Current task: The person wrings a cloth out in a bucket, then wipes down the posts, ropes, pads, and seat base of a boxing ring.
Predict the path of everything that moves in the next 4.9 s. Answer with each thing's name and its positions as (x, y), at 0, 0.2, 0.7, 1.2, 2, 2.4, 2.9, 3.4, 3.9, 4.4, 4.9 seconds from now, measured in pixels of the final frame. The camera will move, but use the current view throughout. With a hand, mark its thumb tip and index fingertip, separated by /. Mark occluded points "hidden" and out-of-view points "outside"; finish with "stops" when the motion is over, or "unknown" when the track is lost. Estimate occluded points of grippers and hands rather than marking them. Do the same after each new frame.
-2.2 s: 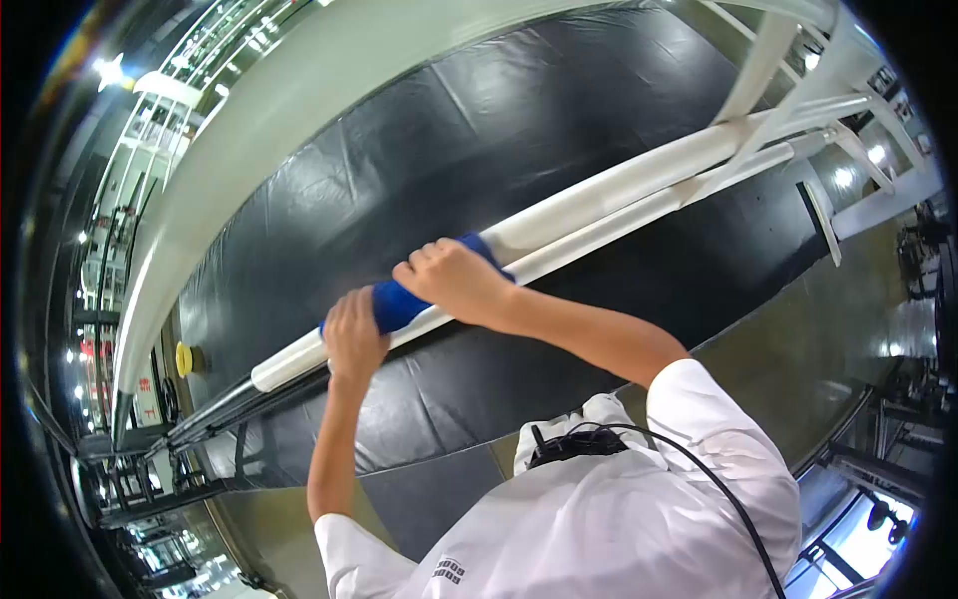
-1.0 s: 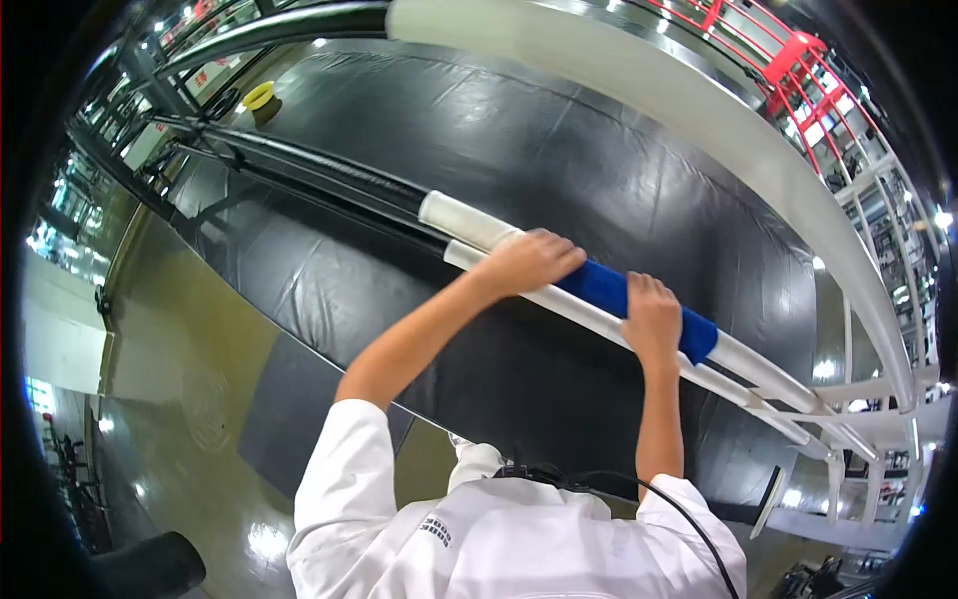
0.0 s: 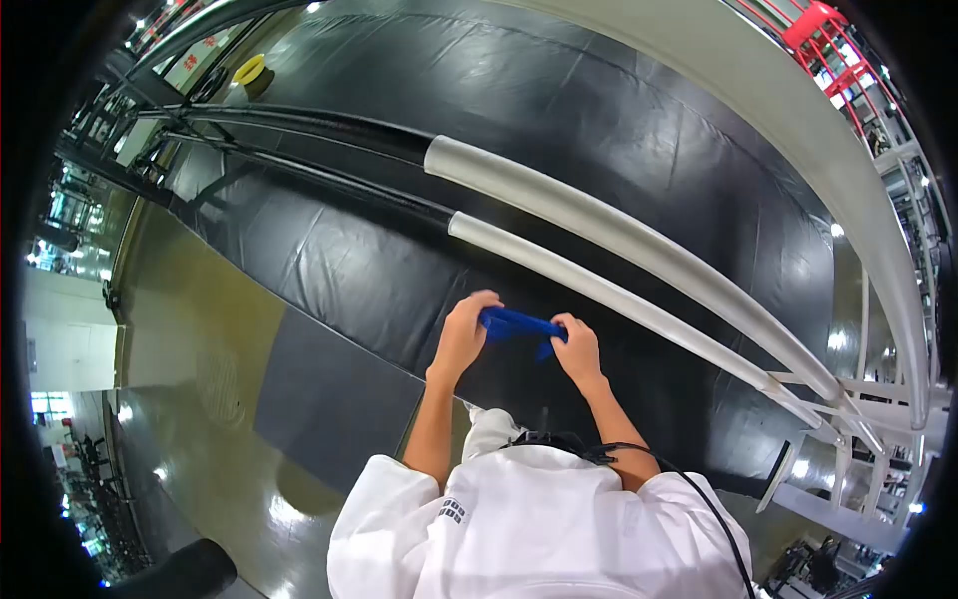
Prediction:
blue cloth: (521, 325) (519, 344) (584, 269) (596, 296) (606, 301) (606, 304) (590, 294) (525, 260) (522, 258) (597, 323) (752, 413)
left hand: (482, 309)/(494, 299) (460, 310)/(468, 300) (441, 227)/(445, 222) (537, 290)/(539, 279) (523, 255)/(530, 249) (595, 318)/(599, 275) (536, 249)/(547, 233) (468, 270)/(484, 248) (490, 259)/(503, 230) (565, 320)/(583, 301) (735, 400)/(745, 393)
right hand: (554, 338)/(556, 326) (561, 348)/(562, 338) (624, 264)/(627, 255) (645, 315)/(651, 308) (654, 322)/(664, 319) (625, 317)/(638, 310) (647, 315)/(658, 312) (577, 315)/(580, 298) (545, 280)/(551, 255) (617, 342)/(627, 326) (752, 434)/(762, 426)

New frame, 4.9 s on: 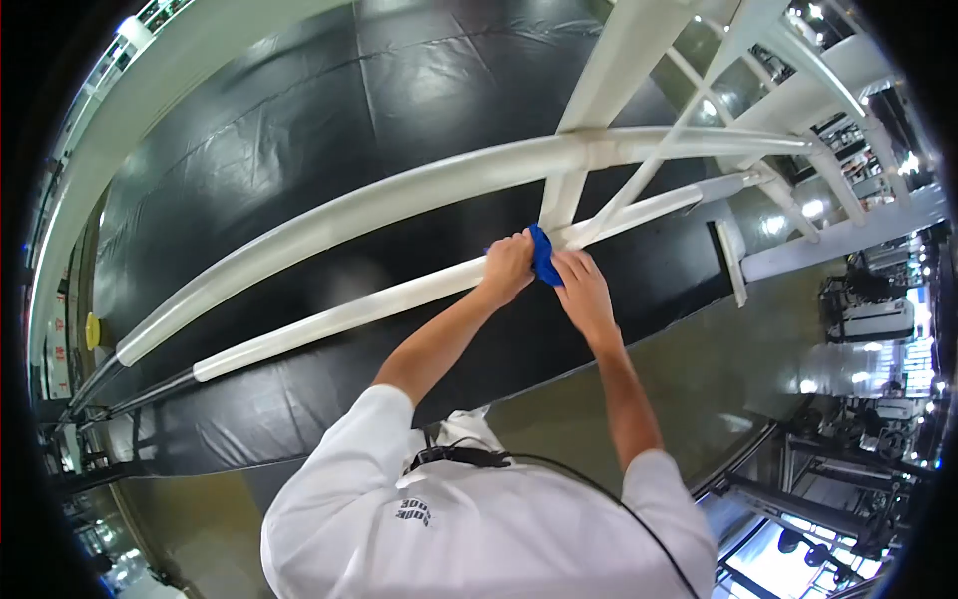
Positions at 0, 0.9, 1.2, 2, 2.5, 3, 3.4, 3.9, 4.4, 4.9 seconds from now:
blue cloth: (543, 258) (417, 287) (321, 307) (427, 409) (723, 315) hidden outside (596, 136) (559, 189) (561, 225)
left hand: (524, 260)/(524, 245) (362, 324)/(361, 302) (271, 334)/(268, 325) (431, 379)/(422, 382) (669, 345)/(673, 323) unknown
right hand: (555, 281)/(555, 264) (542, 478)/(540, 476) (514, 529)/(513, 532) (598, 454)/(604, 441) (708, 311)/(722, 295) unknown

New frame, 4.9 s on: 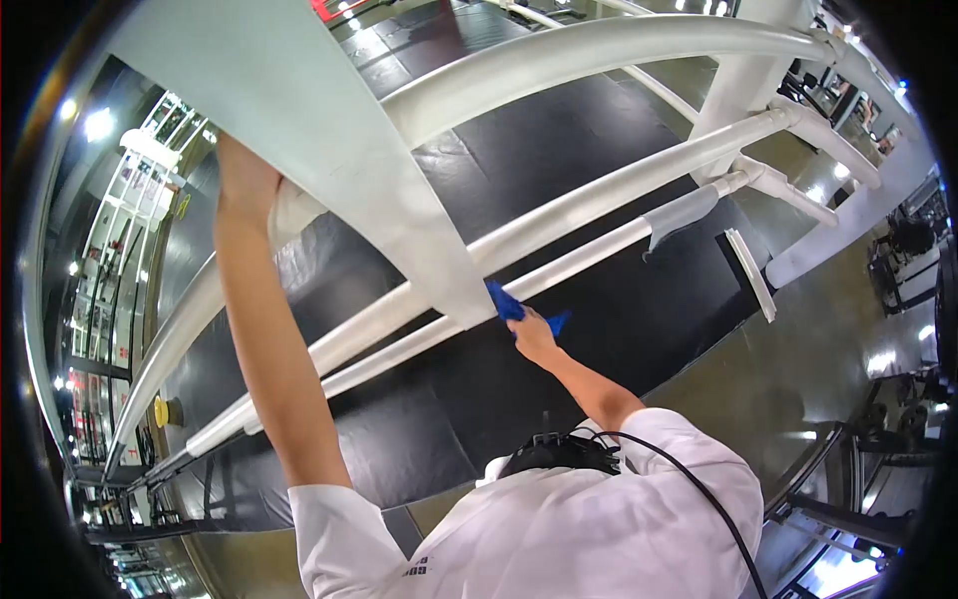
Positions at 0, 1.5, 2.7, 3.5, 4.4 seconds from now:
blue cloth: (510, 307) (638, 152) (764, 80) (433, 123) hidden
left hand: (277, 107)/(272, 91) (282, 106)/(291, 97) (238, 146)/(249, 130) (252, 139)/(252, 128) (228, 170)/(237, 159)
right hand: (513, 326)/(512, 318) (622, 172)/(620, 170) (765, 22)/(763, 33) (293, 133)/(323, 104) unknown

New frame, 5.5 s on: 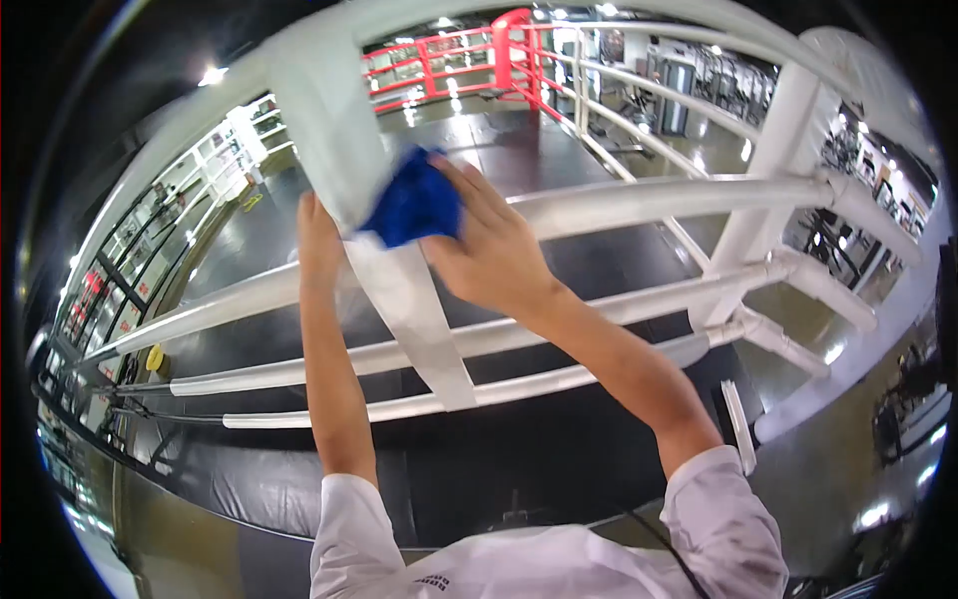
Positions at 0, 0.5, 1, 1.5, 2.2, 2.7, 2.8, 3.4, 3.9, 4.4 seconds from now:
blue cloth: (412, 202) (524, 400) (582, 363) (516, 416) (388, 503) (320, 540) (293, 535) (155, 588) (143, 543) (113, 515)
left hand: (328, 192)/(333, 183) (314, 177)/(314, 173) (278, 172)/(291, 184) (275, 196)/(269, 192) (301, 570)/(303, 567) (253, 598)/(257, 593) outside (164, 594)/(166, 586) (139, 555)/(140, 554) unknown
right hand: (432, 241)/(427, 209) (490, 400)/(498, 382) (588, 369)/(593, 371) (511, 436)/(518, 432) (564, 557)/(573, 549) (312, 528)/(313, 534) (279, 526)/(285, 529) (142, 570)/(146, 574) (134, 530)/(140, 527) (110, 514)/(114, 513)

